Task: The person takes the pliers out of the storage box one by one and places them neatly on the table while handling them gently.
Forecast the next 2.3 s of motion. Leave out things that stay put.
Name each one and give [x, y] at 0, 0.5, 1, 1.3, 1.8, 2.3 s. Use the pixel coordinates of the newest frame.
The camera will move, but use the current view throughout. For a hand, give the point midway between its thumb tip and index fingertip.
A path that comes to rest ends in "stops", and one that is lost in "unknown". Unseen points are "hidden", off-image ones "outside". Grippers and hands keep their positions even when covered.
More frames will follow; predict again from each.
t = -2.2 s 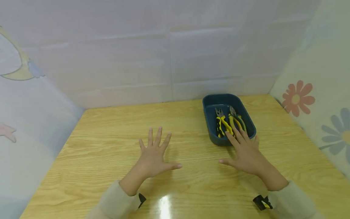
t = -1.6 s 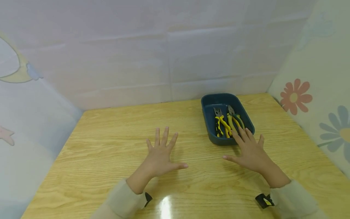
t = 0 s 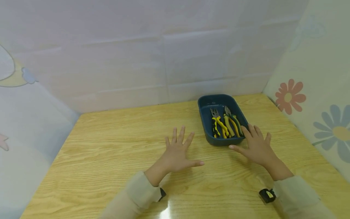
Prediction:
left hand: [202, 147] [207, 144] [212, 143] [217, 143] [218, 139] [221, 132]

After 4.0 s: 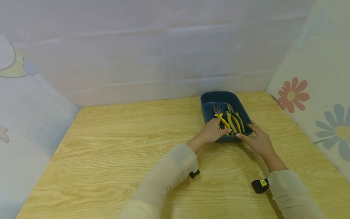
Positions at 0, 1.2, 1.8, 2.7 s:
left hand: [230, 124] [228, 131] stops

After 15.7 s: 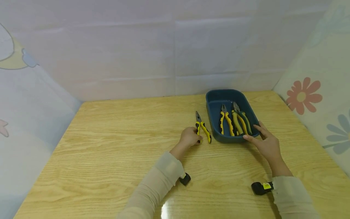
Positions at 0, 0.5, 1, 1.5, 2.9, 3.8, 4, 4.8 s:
left hand: [204, 135] [204, 136] [204, 138] [202, 140] [203, 137] [213, 125] [214, 124] [222, 123]

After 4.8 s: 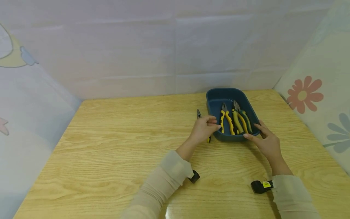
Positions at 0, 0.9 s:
left hand: [223, 122] [232, 122]

